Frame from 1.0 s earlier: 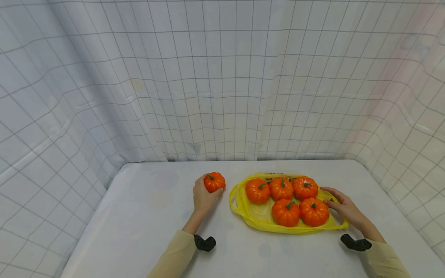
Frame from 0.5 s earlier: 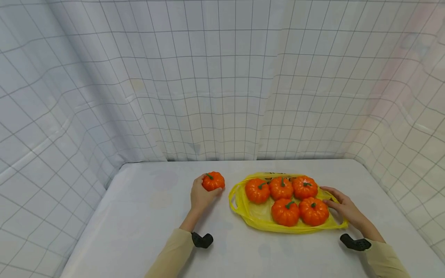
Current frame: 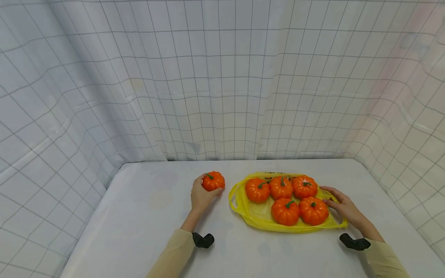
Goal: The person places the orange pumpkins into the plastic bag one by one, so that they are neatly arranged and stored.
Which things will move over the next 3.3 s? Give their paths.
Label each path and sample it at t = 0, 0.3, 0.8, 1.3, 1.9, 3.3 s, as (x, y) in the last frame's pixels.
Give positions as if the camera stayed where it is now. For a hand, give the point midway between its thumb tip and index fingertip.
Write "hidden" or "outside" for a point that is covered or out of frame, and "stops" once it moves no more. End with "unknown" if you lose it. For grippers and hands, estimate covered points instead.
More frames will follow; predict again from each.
small orange pumpkin: (213, 182) (214, 182) (215, 182) (227, 180) (251, 197) (259, 211)
left hand: (206, 181) (205, 181) (207, 182) (219, 180) (244, 196) (253, 211)

